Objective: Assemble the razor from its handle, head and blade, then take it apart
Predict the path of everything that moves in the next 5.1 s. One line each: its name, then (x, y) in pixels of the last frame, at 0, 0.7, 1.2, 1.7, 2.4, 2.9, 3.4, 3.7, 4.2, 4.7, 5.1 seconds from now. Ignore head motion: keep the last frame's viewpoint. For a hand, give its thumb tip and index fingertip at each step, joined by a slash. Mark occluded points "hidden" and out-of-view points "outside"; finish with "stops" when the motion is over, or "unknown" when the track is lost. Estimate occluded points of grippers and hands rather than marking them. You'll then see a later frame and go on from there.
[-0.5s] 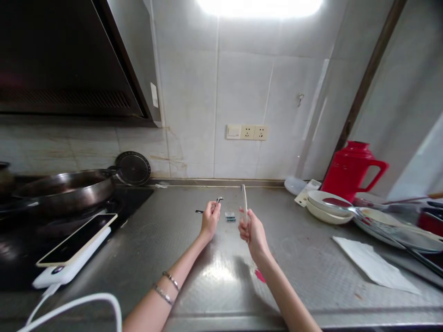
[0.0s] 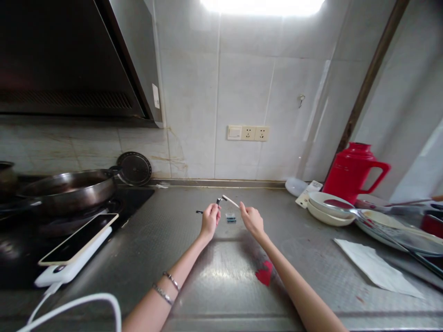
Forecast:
white toothbrush: (236, 205) (235, 207) (233, 205) (242, 202) (236, 204) (229, 205) (221, 211) (221, 212) (221, 215) (222, 210) (227, 201)
right hand: (241, 204)/(242, 220) (240, 206)/(240, 222) (237, 204)/(237, 219) (247, 200)/(250, 214) (244, 201)/(247, 215) (228, 207)/(227, 210) (218, 216)/(219, 223) (219, 217)/(221, 225) (221, 217)/(221, 225) (221, 214)/(221, 221) (225, 205)/(223, 208)

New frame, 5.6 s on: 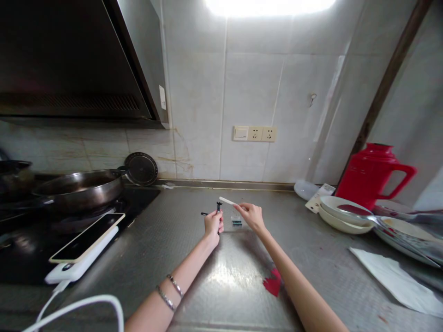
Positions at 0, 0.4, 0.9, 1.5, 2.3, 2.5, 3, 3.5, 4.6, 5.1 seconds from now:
white toothbrush: (233, 204) (234, 205) (233, 206) (236, 207) (240, 206) (239, 202) (235, 202) (239, 203) (229, 236) (229, 237)
left hand: (225, 210)/(223, 212) (223, 209)/(222, 212) (226, 211)/(225, 213) (224, 209)/(223, 211) (223, 207)/(223, 207) (219, 205)/(220, 205) (223, 208)/(224, 206) stops
right hand: (236, 204)/(237, 210) (236, 206)/(237, 212) (236, 207)/(237, 212) (238, 208)/(238, 212) (242, 206)/(241, 210) (242, 205)/(239, 204) (241, 204)/(238, 205) (243, 205)/(239, 207) (228, 227)/(231, 229) (239, 218)/(237, 220)

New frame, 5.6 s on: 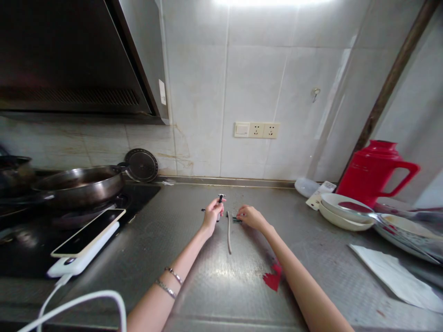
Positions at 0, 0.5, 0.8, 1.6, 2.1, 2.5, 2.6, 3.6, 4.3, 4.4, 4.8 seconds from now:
black and silver razor handle: (219, 207) (219, 208) (220, 209) (225, 211) (228, 213) (227, 214) (228, 214) (228, 215) (228, 214) (228, 214) (224, 208)
green and black razor cartridge: (237, 217) (237, 216) (236, 212) (235, 200) (231, 200) (230, 199) (231, 199) (229, 200) (229, 199) (229, 199) (228, 195)
left hand: (224, 204)/(226, 201) (224, 206)/(226, 202) (224, 205)/(225, 201) (232, 211)/(227, 209) (235, 214)/(228, 211) (235, 214)/(228, 212) (235, 214)/(229, 212) (234, 214)/(228, 212) (234, 213)/(228, 211) (234, 213)/(228, 211) (227, 204)/(228, 200)
right hand: (238, 217)/(237, 219) (240, 216)/(237, 219) (240, 212)/(237, 214) (240, 201)/(236, 201) (237, 201)/(233, 200) (237, 201)/(232, 201) (237, 202)/(232, 201) (236, 201)/(231, 202) (236, 201)/(231, 200) (236, 200)/(231, 200) (237, 201)/(235, 204)

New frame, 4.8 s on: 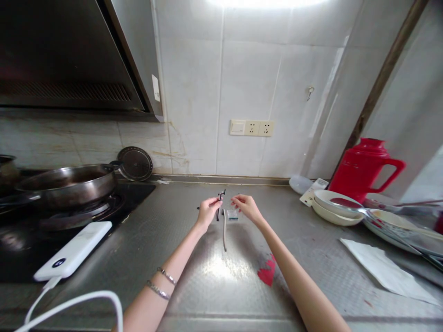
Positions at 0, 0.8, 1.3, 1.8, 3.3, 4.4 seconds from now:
black and silver razor handle: (219, 207) (216, 212) (218, 221) stops
green and black razor cartridge: (224, 193) (216, 194) (218, 209) stops
dark razor cartridge: (199, 208) (199, 208) (199, 208) (201, 208) (218, 210) (233, 211)
left hand: (222, 202)/(223, 199) (214, 201)/(216, 203) (202, 202)/(203, 203) (204, 208)/(198, 209) (224, 208)/(221, 210) (221, 213)/(214, 220)
right hand: (232, 199)/(230, 202) (217, 215)/(220, 222) (218, 222)/(221, 223) (220, 219)/(223, 220) (221, 210)/(218, 206) (237, 210)/(236, 211)

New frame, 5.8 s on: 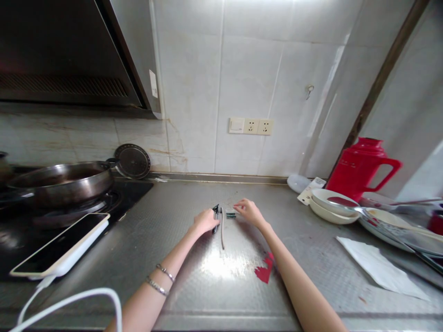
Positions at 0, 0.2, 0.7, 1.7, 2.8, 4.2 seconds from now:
black and silver razor handle: (216, 221) (216, 220) (223, 208) (279, 222) stops
white toothbrush: (222, 228) (222, 228) (222, 228) (223, 226) (241, 215) (291, 227)
green and black razor cartridge: (216, 207) (217, 207) (222, 196) (272, 209) stops
left hand: (220, 221)/(215, 223) (217, 222)/(215, 222) (222, 212)/(220, 214) (225, 226)/(221, 226) (244, 218)/(237, 218) (231, 216)/(230, 203)
right hand: (236, 207)/(233, 208) (232, 205)/(230, 206) (220, 204)/(221, 205) (278, 218)/(278, 217) (240, 206)/(239, 206) (289, 207)/(288, 208)

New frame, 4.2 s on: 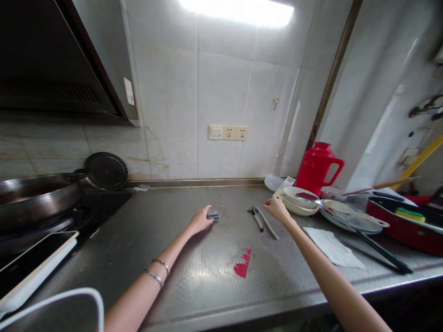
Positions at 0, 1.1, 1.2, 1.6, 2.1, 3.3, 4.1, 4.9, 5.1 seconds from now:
dark razor cartridge: (214, 216) (264, 214) (272, 215) (274, 219) hidden (274, 221) (274, 221) hidden hidden
clear plastic blade case: (213, 216) (264, 214) (272, 215) (274, 219) stops
left hand: (213, 220)/(212, 208) (225, 224)/(223, 213) (217, 220)/(216, 212) (208, 217)/(207, 212) (199, 216)/(199, 212) (172, 220)/(171, 215) (171, 220)/(171, 215) (186, 214)/(191, 213) (197, 209)/(200, 212)
right hand: (265, 206)/(264, 207) (267, 221)/(259, 206) (275, 221)/(267, 206) (278, 226)/(268, 211) (275, 222)/(267, 209) (233, 217)/(231, 214) (247, 212)/(242, 206) (262, 224)/(259, 224) (257, 221)/(256, 223)

